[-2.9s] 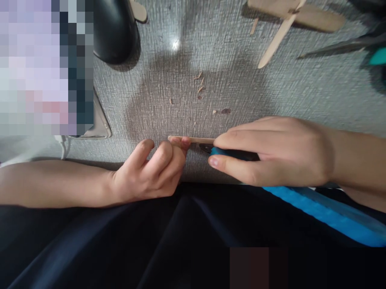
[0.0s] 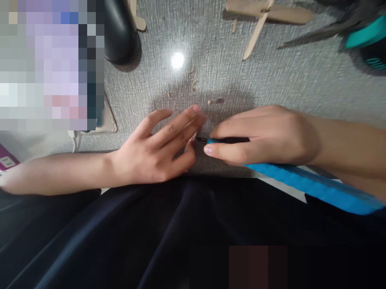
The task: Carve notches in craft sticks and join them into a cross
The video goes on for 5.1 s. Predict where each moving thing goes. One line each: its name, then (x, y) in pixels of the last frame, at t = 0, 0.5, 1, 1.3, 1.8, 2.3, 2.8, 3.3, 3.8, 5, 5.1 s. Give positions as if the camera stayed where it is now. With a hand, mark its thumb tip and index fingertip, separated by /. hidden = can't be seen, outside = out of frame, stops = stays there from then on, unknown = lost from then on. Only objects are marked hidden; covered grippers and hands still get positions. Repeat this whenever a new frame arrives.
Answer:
blue utility knife: (276, 170) (277, 168) (322, 150) (369, 131) (302, 79) hidden (230, 120) (219, 123) (215, 127) (206, 149) (209, 149)
wooden craft stick: (194, 138) (191, 138) (183, 138) (193, 148) (188, 160) (159, 105) (151, 105) (158, 116) (154, 119) (160, 135) (161, 135)
left hand: (188, 160)/(188, 149) (187, 155)/(185, 153) (193, 160)/(168, 153) (180, 148)/(170, 150) (183, 148)/(179, 150) (165, 107)/(158, 117) (160, 111)/(159, 117) (167, 125)/(161, 128) (169, 128)/(159, 134) (169, 163)/(155, 165) (167, 160)/(154, 166)
right hand: (205, 146)/(223, 155) (220, 145)/(213, 154) unknown

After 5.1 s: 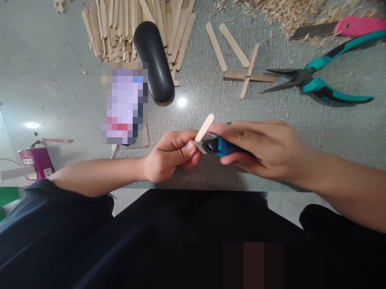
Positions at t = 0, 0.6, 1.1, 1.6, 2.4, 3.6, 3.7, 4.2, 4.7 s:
blue utility knife: (232, 148) (230, 141) (235, 136) (234, 139) (232, 150) (232, 141) (232, 142) (232, 147) (227, 141)
wooden craft stick: (197, 140) (197, 134) (192, 131) (195, 133) (197, 141) (193, 133) (193, 133) (197, 139) (193, 133)
left hand: (205, 154)/(189, 166) (214, 142)/(199, 152) (210, 141)/(194, 152) (212, 142)/(197, 153) (214, 159)/(193, 162) (205, 135)/(199, 157) (202, 132)/(198, 159) (215, 147)/(199, 164) (205, 135)/(196, 155)
right hand: (220, 160)/(202, 122) (214, 151)/(208, 123) (218, 147)/(210, 119) (221, 151)/(208, 126) (221, 159)/(203, 131) (216, 154)/(208, 128) (217, 155)/(208, 128) (219, 157)/(204, 132) (209, 152)/(205, 123)

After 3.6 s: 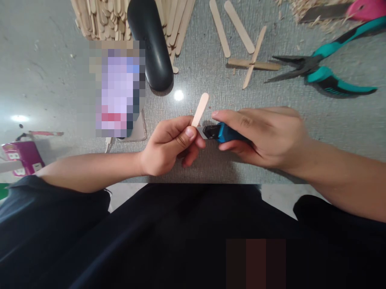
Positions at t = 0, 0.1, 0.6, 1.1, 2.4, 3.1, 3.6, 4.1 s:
blue utility knife: (233, 133) (233, 133) (234, 139) (229, 132) (235, 131) (236, 135) (236, 144) (274, 143)
wooden craft stick: (194, 124) (194, 124) (197, 131) (194, 123) (195, 127) (198, 132) (200, 136) (186, 115)
left hand: (207, 125)/(199, 150) (204, 122)/(199, 151) (218, 139)/(199, 157) (207, 125)/(196, 148) (208, 135)/(197, 154) (213, 141)/(197, 160) (219, 148)/(194, 160) (202, 112)/(195, 138)
right hand: (217, 147)/(208, 119) (217, 147)/(209, 119) (219, 150)/(205, 124) (209, 145)/(206, 114) (220, 145)/(211, 114) (224, 148)/(209, 121) (223, 155)/(202, 135) (254, 183)/(244, 154)

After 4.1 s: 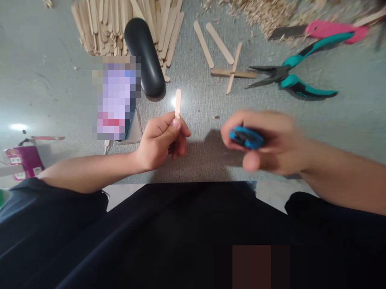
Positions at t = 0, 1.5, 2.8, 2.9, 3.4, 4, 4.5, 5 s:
blue utility knife: (249, 138) (222, 135) (215, 131) (216, 130) (219, 132) (223, 141) (217, 142) (215, 131)
wooden craft stick: (177, 117) (189, 131) (186, 127) (186, 127) (188, 127) (190, 136) (188, 136) (186, 125)
left hand: (189, 114)/(186, 138) (202, 132)/(194, 150) (199, 125)/(190, 148) (198, 126)/(189, 148) (197, 126)/(191, 150) (201, 144)/(189, 160) (208, 145)/(185, 158) (198, 136)/(187, 150)
right hand: (233, 171)/(228, 150) (201, 151)/(199, 130) (193, 143)/(207, 128) (197, 141)/(209, 125) (202, 150)/(212, 131) (209, 157)/(222, 145) (197, 158)/(206, 142) (192, 145)/(210, 125)

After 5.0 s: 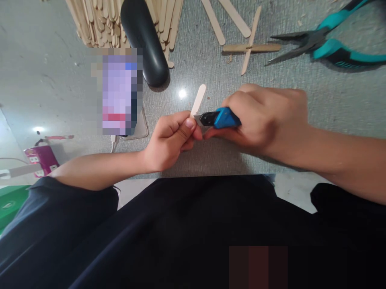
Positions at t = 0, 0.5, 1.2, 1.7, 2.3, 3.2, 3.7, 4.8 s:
blue utility knife: (227, 119) (233, 118) (238, 129) (237, 121) (237, 121) (225, 121) (245, 106) (228, 119)
wooden craft stick: (193, 114) (193, 115) (201, 126) (195, 116) (197, 118) (192, 116) (189, 113) (196, 119)
left hand: (208, 125)/(196, 142) (214, 125)/(197, 140) (224, 139)/(198, 153) (215, 123)/(199, 140) (217, 125)/(200, 141) (209, 123)/(196, 143) (207, 113)/(194, 138) (219, 128)/(200, 144)
right hand: (201, 136)/(221, 114) (211, 139)/(221, 117) (217, 150)/(228, 133) (214, 143)/(229, 127) (219, 141)/(235, 127) (203, 143)/(216, 117) (206, 129)/(228, 108) (199, 133)/(215, 114)

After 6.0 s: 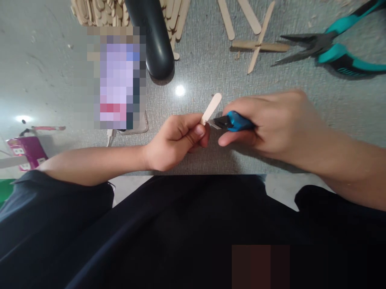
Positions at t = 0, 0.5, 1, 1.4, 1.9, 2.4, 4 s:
blue utility knife: (240, 122) (240, 111) (244, 111) (246, 111) (248, 110) (300, 94) (257, 131)
wooden craft stick: (204, 120) (203, 106) (207, 106) (205, 106) (207, 106) (209, 143) (206, 137)
left hand: (226, 133)/(199, 149) (218, 118)/(205, 132) (220, 113)/(196, 124) (220, 111)/(194, 123) (218, 113)/(195, 127) (204, 140)/(203, 138) (202, 168)/(210, 141)
right hand: (222, 147)/(228, 127) (218, 133)/(228, 116) unknown

